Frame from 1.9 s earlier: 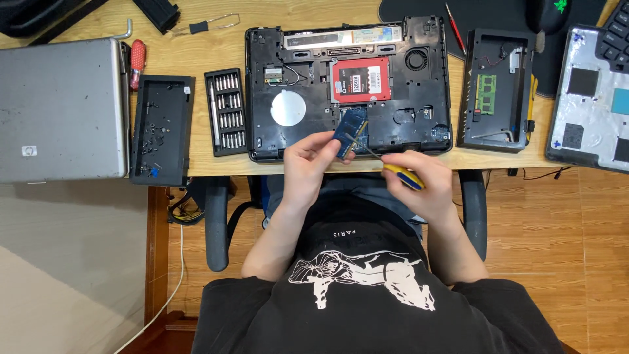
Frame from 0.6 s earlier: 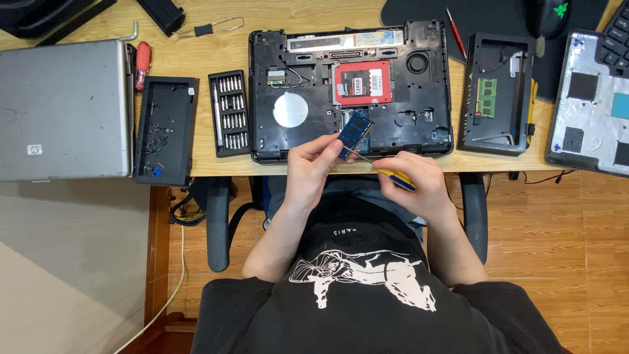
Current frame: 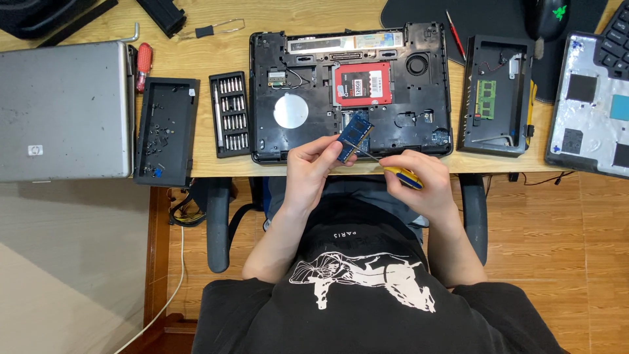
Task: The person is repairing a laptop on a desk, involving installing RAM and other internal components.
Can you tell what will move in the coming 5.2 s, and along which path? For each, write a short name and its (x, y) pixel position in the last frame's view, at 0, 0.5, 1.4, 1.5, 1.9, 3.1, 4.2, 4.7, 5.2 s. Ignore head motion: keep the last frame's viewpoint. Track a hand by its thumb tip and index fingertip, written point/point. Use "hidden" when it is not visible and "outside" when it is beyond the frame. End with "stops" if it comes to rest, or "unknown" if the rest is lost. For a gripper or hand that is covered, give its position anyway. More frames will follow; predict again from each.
blue RAM module: (354, 137) (349, 135) (349, 137) (350, 138) (350, 140) (365, 162) (398, 175) (405, 148) (385, 160)
yellow and blue screwdriver: (394, 171) (391, 176) (394, 173) (397, 171) (398, 171) (549, 106) (534, 104) stops
left hand: (337, 146)/(345, 134) (334, 144)/(343, 134) (334, 145)/(341, 136) (336, 146)/(343, 137) (336, 148)/(344, 139) (355, 165)/(360, 157) (370, 180)/(369, 172) (356, 162)/(359, 169) (368, 172)/(369, 170)
right hand: (385, 171)/(385, 160) (382, 178)/(381, 166) (385, 173)/(383, 161) (387, 170)/(385, 159) (387, 168)/(386, 157) (545, 107)/(556, 98) (410, 180)/(419, 178) (418, 151)/(421, 157) (397, 166)/(400, 165)

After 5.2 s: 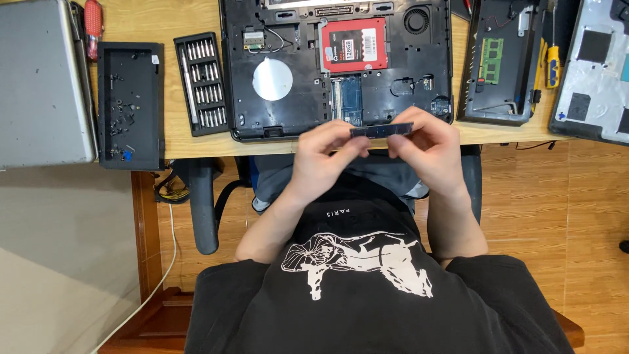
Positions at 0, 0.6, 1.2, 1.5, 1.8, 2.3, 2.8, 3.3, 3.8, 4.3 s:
blue RAM module: (382, 130) (391, 153) (398, 132) (377, 124) (370, 125) (355, 102) stops
left hand: (363, 144)/(364, 141) (373, 163)/(367, 154) (370, 151)/(371, 138) (356, 142)/(358, 141) (352, 142)/(358, 141) (309, 103)/(306, 102) (311, 104)/(308, 98) (313, 103)/(307, 96) (311, 103)/(308, 97) (315, 106)/(311, 100)
right hand: (395, 137)/(399, 135) (390, 157)/(395, 146) (405, 134)/(410, 122) (372, 153)/(395, 90) (369, 150)/(376, 99) (359, 127)/(354, 100) (363, 129)/(355, 102) (360, 128)/(353, 103) (359, 129)/(347, 94) (359, 128)/(349, 73)

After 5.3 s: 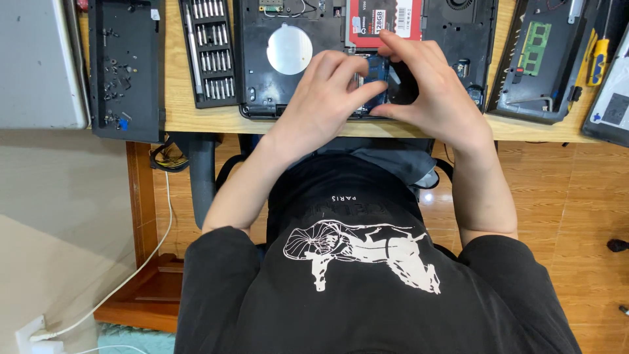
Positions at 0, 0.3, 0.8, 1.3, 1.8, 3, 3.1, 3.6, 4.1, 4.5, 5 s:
green RAM module: (534, 48) (534, 48) (534, 48) (534, 48) (534, 48) (593, 18) (599, 39) (407, 126) (420, 140) (442, 141) (454, 133)
left hand: (355, 101)/(378, 83) (358, 93)/(387, 79) (355, 96)/(376, 79) (360, 105)/(379, 92) (358, 107)/(376, 95) (373, 112)/(371, 105) (370, 116)/(364, 120) (395, 132)/(395, 118) (407, 146)/(404, 136) (412, 149)/(408, 139) (400, 150)/(399, 141)
right hand: (376, 115)/(380, 33) (378, 117)/(388, 39) (401, 85)/(385, 64) (415, 74)/(395, 64) (478, 86)/(461, 72) (566, 40)/(577, 38) (598, 35)/(620, 23) (407, 133)/(413, 119) (421, 142)/(430, 139) (459, 143)/(468, 141) (482, 134)/(488, 131)

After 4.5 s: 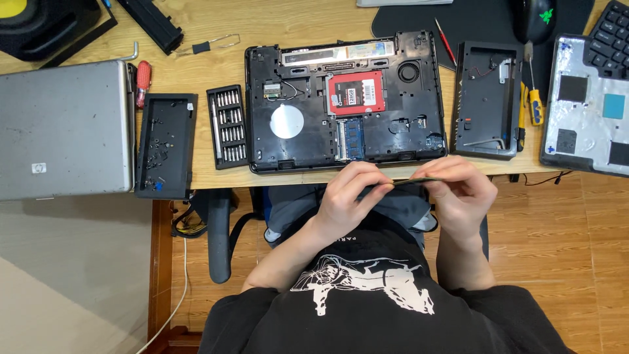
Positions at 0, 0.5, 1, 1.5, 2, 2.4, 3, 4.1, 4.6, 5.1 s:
green RAM module: (413, 180) (422, 173) (404, 178) (401, 181) (399, 182) (389, 182) (381, 188) (390, 174) (444, 150) (388, 179)
left hand: (389, 187)/(383, 179) (382, 191)/(379, 183) (375, 189)/(372, 181) (373, 190)/(373, 185) (378, 193)/(385, 183) (378, 193)/(378, 185) (374, 196)/(372, 189) (383, 192)/(381, 159) (393, 204)/(392, 192) (378, 187)/(380, 175)
right hand: (424, 179)/(431, 177) (441, 171)/(445, 168) (416, 176)/(421, 169) (411, 181)/(416, 171) (405, 181)/(408, 170) (393, 183)/(395, 173) (388, 190)/(387, 180) (399, 168)/(397, 159) (459, 142)/(461, 135) (395, 178)/(395, 169)

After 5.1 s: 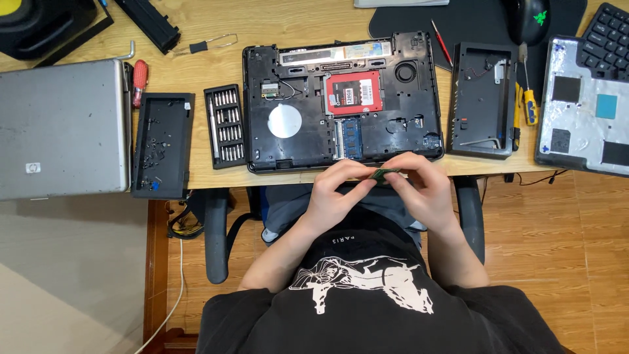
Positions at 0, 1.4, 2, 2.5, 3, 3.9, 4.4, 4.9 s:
green RAM module: (381, 175) (373, 181) (393, 164) (374, 175) (375, 176) (353, 159) (346, 158) (347, 160)
thin red-handled precision tool: (442, 44) (442, 44) (442, 44) (442, 44) (442, 44) (437, 85) (435, 104) (382, 176)
left hand: (372, 183)/(374, 171) (359, 178)/(377, 167) (353, 178)/(360, 180) (370, 184)/(368, 178) (368, 182)/(367, 176) (345, 162)/(358, 151) (338, 159)/(348, 147) (346, 160)/(354, 147)
right hand: (389, 174)/(389, 166) (381, 179)/(382, 171) (411, 160)/(423, 149) (385, 167)/(385, 167) (404, 157)/(395, 156) unknown

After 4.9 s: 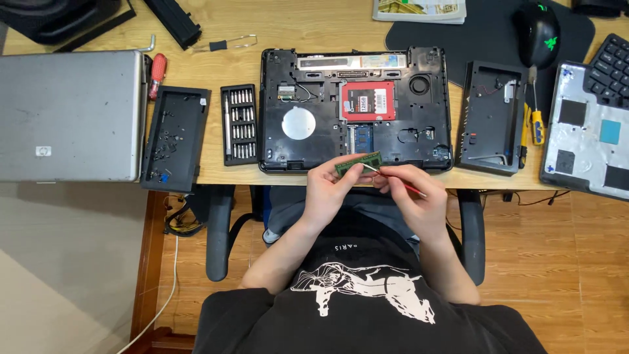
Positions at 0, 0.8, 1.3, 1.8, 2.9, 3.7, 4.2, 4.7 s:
right hand: (393, 177)/(384, 169) (385, 179)/(380, 170) (384, 178)/(378, 171) (386, 178)/(380, 171) (395, 179)/(384, 175) (382, 184)/(376, 173) stops

